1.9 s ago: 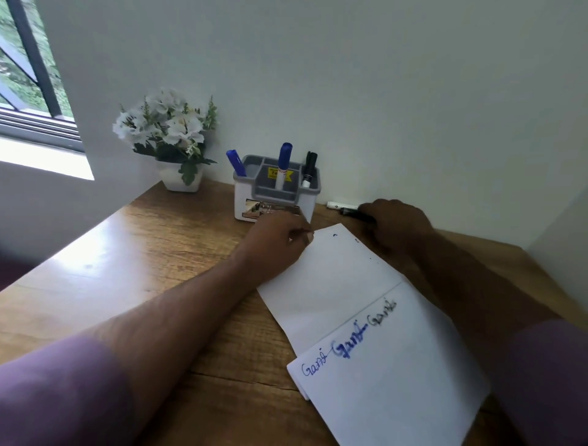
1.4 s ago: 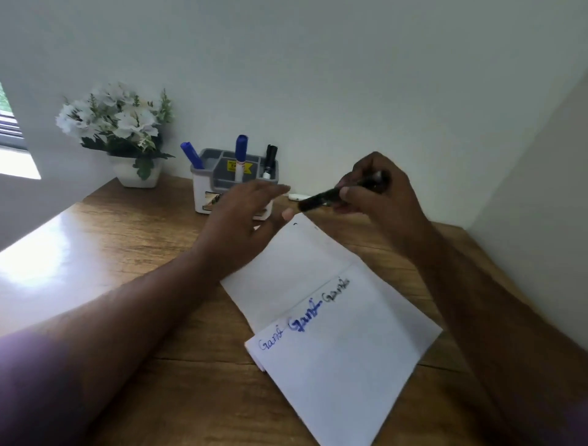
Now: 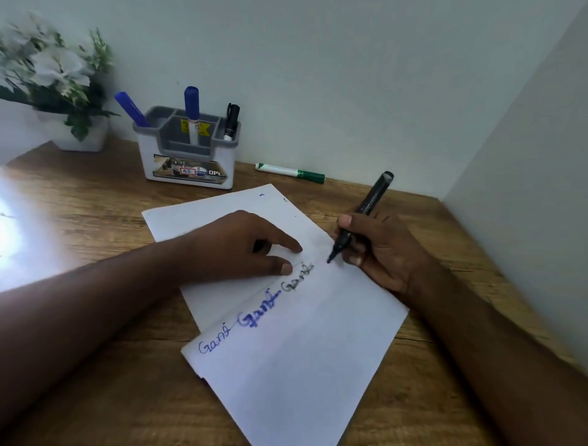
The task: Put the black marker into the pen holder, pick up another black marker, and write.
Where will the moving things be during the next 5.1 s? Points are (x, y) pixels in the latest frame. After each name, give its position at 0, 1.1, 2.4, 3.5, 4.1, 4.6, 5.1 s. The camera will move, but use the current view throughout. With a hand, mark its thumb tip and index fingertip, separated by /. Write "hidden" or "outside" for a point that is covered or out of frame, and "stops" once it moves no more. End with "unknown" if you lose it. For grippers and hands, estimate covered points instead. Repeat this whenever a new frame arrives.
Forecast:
thick black marker: (362, 215) (357, 223) (360, 218) (361, 219) (364, 215) (381, 201) (304, 241)
left hand: (294, 265)/(307, 245) (292, 267)/(303, 251) (291, 267)/(302, 252) (290, 267)/(303, 255) (291, 266)/(307, 253) (294, 258)/(306, 199) (284, 245)/(301, 169)
right hand: (334, 222)/(338, 230) (330, 231)/(326, 243) (335, 224)/(334, 238) (335, 226)/(337, 242) (336, 220)/(333, 233) (348, 197)/(338, 192) (277, 245)/(266, 224)

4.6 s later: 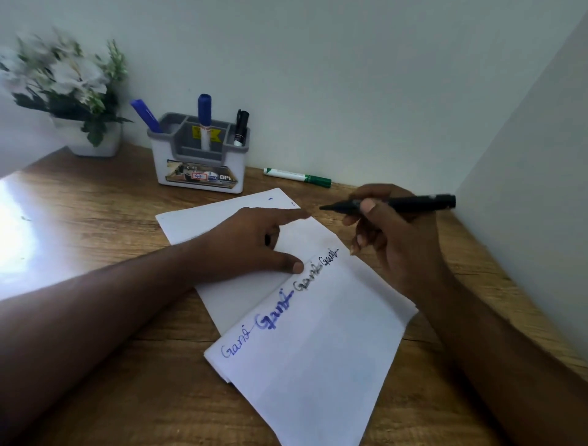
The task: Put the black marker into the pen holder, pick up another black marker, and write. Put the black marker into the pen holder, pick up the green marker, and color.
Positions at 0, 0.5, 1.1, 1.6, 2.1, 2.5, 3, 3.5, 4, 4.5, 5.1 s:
thick black marker: (393, 205) (319, 245) (295, 190) (292, 206) (274, 215) (265, 159) (243, 103) (242, 128) stops
green and white marker: (297, 177) (297, 177) (297, 177) (297, 177) (297, 177) (297, 177) (297, 177) (297, 177) (300, 188) (309, 175) (377, 216)
left hand: (306, 261)/(317, 203) (296, 248)/(313, 175) (280, 217)/(287, 159) (276, 209)/(277, 201) (243, 194)/(247, 209) (187, 120)/(207, 140) (215, 174)/(219, 176) (220, 176)/(223, 181) (230, 182)/(232, 186) (269, 191)/(270, 172) (324, 210)/(319, 220)
right hand: (360, 201)/(350, 197) (291, 248)/(280, 227) (248, 199)/(245, 185) (314, 169)/(331, 153) (260, 224)/(262, 224) (262, 170)/(258, 160) (224, 111)/(237, 106) (221, 125)/(246, 84) (301, 187)/(298, 182) (279, 179)/(283, 173) (350, 208)/(376, 222)

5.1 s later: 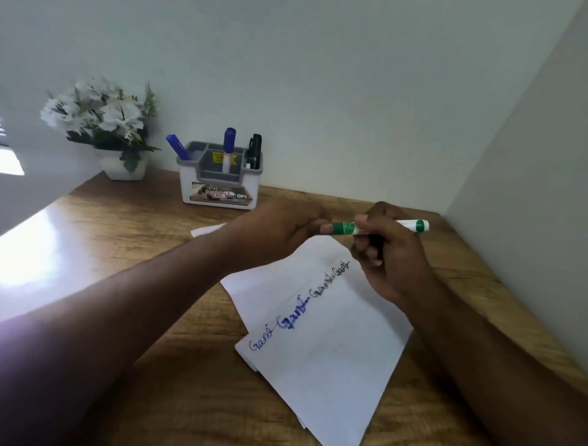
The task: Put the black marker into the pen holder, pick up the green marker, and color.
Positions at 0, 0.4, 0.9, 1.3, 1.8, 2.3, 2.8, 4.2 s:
green and white marker: (377, 227) (398, 239) (359, 257) (340, 269) (331, 271) (330, 270) (335, 265) (339, 257)
white paper with handwriting: (331, 340) (333, 344) (333, 320) (321, 317) stops
left hand: (331, 223)/(327, 232) (300, 228)/(303, 230) (264, 299)/(286, 286) (271, 313)/(288, 289) (270, 307)/(287, 291) stops
right hand: (353, 221)/(375, 232) (381, 224)/(368, 232) (322, 270)/(319, 262) (312, 284)/(300, 286) (298, 287)/(293, 288) (298, 290)/(293, 291) (299, 282)/(300, 287) (303, 269)/(305, 278)

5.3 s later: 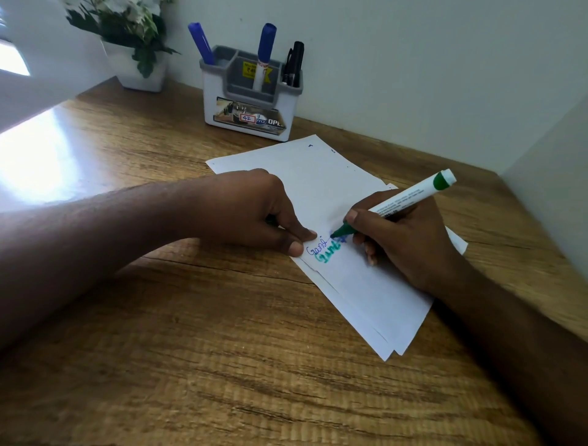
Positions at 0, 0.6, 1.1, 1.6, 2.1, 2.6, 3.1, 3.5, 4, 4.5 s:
green and white marker: (395, 203) (429, 180) (361, 149) (334, 161) (359, 76) outside outside (220, 50) stops
left hand: (305, 250)/(320, 232) (305, 220)/(332, 180) (304, 211)/(323, 83) (307, 213)/(321, 100) (275, 135)/(249, 38) (209, 106)/(200, 62) (218, 123)/(208, 63) (216, 124)/(202, 61) (260, 150)/(261, 144) (275, 169)/(282, 159)
right hand: (348, 208)/(349, 217) (364, 182)/(388, 173) (306, 167)/(310, 146) (288, 179)/(289, 163) (322, 91)/(313, 87) outside outside (248, 16)/outside (306, 168)/(302, 159) (318, 173)/(316, 172)

